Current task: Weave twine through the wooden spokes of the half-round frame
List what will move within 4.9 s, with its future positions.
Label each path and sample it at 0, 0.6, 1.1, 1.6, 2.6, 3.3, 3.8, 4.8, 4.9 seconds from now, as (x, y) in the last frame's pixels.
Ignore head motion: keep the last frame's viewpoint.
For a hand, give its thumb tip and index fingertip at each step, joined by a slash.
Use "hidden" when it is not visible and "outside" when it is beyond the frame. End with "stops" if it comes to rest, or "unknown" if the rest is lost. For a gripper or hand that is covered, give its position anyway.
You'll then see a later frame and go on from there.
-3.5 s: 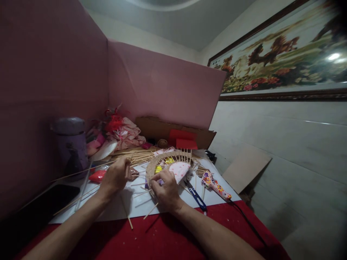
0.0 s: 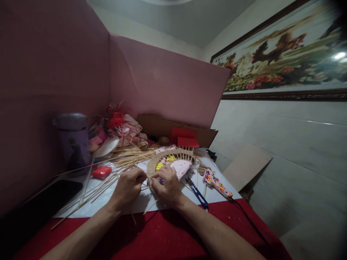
left hand: (142, 177)/(145, 181) (143, 179)/(146, 184) (145, 176)/(147, 180) (147, 178)/(149, 181) (151, 178)/(151, 181) (147, 179)/(152, 182) (140, 172)/(143, 174) (149, 177)/(150, 180) (149, 177)/(151, 179)
right hand: (153, 179)/(152, 180) (154, 178)/(154, 182) (149, 191)/(149, 194) (152, 179)/(151, 179) (157, 177)/(156, 180) (157, 179)/(155, 179) (161, 174)/(158, 173) (152, 180)/(152, 181) (153, 179)/(153, 182)

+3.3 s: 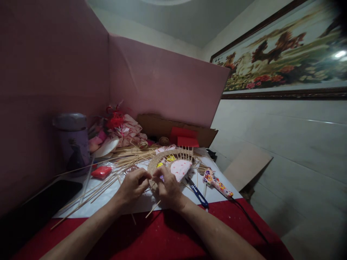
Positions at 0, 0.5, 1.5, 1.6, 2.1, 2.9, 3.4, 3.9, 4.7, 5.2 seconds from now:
jute twine strand: (152, 177) (148, 173) (150, 177) (151, 177) (153, 170) (155, 173) (155, 173) (154, 172) (163, 174) (154, 170)
left hand: (147, 179)/(152, 181) (139, 172)/(142, 174) (149, 177)/(150, 180) (149, 177)/(150, 179) (148, 167)/(151, 168) (151, 175)/(155, 177) (151, 175)/(155, 177) (151, 173)/(153, 176) (157, 181)/(161, 183) (150, 169)/(151, 172)
right hand: (157, 179)/(155, 178) (161, 174)/(158, 172) (151, 179)/(152, 181) (152, 179)/(153, 181) (159, 174)/(160, 178) (157, 175)/(157, 180) (158, 175)/(157, 180) (157, 175)/(156, 179) (162, 170)/(161, 175) (160, 173)/(159, 176)

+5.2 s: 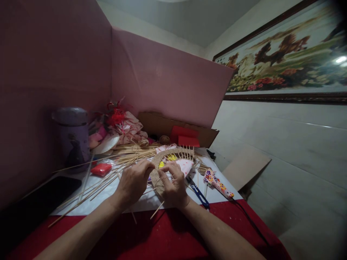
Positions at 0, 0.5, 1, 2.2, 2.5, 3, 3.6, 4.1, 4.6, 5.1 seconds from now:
jute twine strand: (156, 168) (155, 166) (157, 170) (163, 171) (159, 173) (153, 181) (154, 170) (153, 168) (153, 172) (156, 171)
left hand: (152, 167)/(153, 170) (150, 168)/(156, 163) (155, 171)/(156, 174) (156, 174)/(159, 175) (155, 171)/(155, 173) (154, 168)/(152, 172) (150, 165)/(150, 169) (151, 165)/(151, 169) (144, 168)/(145, 170) (152, 173)/(153, 175)
right hand: (162, 171)/(160, 175) (162, 172)/(161, 174) (163, 171)/(163, 173) (171, 165)/(170, 169) (171, 179)/(170, 184) (147, 217)/(143, 220) (163, 172)/(163, 176) (158, 171)/(161, 177) (163, 172)/(164, 177) (157, 173)/(158, 167)

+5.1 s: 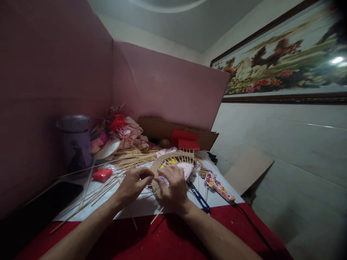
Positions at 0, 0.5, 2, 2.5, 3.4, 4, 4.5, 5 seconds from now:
half-round woven frame with wooden spokes: (171, 169) (172, 168) (175, 172) (175, 172) (176, 163) stops
jute twine strand: (156, 175) (154, 180) (149, 176) (147, 170) (154, 168) (152, 171) (146, 177) (145, 154)
left hand: (152, 177)/(154, 179) (148, 182)/(152, 186) (144, 170)/(145, 171) (136, 160)/(136, 168) (147, 174)/(150, 180) (144, 167)/(143, 175) (136, 151)/(145, 150) (142, 138)/(139, 142)
right hand: (157, 177)/(158, 171) (157, 184)/(154, 187) (158, 181)/(157, 185) (162, 169)/(162, 175) (162, 159)/(163, 164) (162, 170)/(160, 177) (159, 184)/(157, 184) (161, 179)/(159, 176)

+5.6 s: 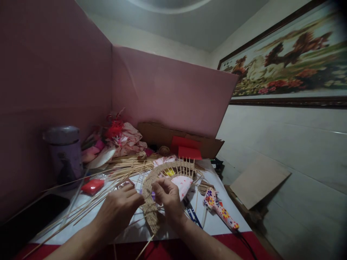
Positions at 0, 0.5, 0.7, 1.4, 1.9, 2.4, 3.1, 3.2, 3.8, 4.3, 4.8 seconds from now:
half-round woven frame with wooden spokes: (168, 183) (166, 182) (167, 180) (167, 179) (168, 182) (169, 184) (165, 185) (165, 185) (165, 186) (159, 185) (158, 185)
jute twine strand: (147, 194) (133, 189) (134, 193) (135, 199) (144, 174) (157, 181) (146, 181) (146, 181) (142, 183) (132, 180) (133, 177)
left hand: (142, 200)/(140, 209) (144, 154)/(143, 153) (143, 152)/(142, 151) (156, 156)/(154, 154) (143, 149)/(142, 147) (159, 179)/(160, 184) (145, 178)/(148, 182) (144, 178)/(147, 182) (136, 171)/(135, 172) (130, 166)/(128, 167) (130, 169)/(131, 164)
right hand: (154, 183)/(154, 188) (146, 201)/(151, 208) (145, 207)/(150, 211) (145, 210)/(148, 212) (157, 188)/(158, 191) (155, 192)/(157, 194) (149, 196)/(149, 205) (149, 197)/(150, 207) (152, 195)/(151, 201) (151, 193)/(152, 197) (145, 197)/(148, 199)

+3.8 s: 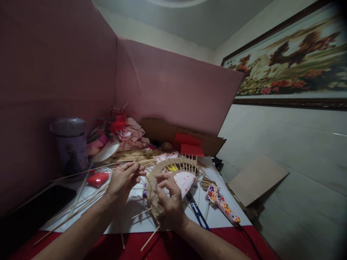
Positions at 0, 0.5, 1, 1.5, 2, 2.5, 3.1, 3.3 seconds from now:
half-round woven frame with wooden spokes: (171, 179) (165, 178) (164, 178) (166, 178) (165, 177) (165, 175) (165, 177) (165, 178)
jute twine strand: (149, 176) (139, 173) (139, 171) (147, 180) (136, 159) (132, 159) (137, 185) (136, 182)
left hand: (142, 164)/(141, 165) (137, 159)/(134, 160) (135, 162)/(136, 158) (143, 176)/(145, 177) (139, 136)/(137, 137) unknown
right hand: (158, 188)/(158, 194) (157, 186)/(158, 190) (152, 189)/(154, 192) (151, 192)/(152, 194) (150, 192)/(151, 193) (149, 193)/(149, 200) (160, 182)/(159, 190) (167, 180)/(168, 189)

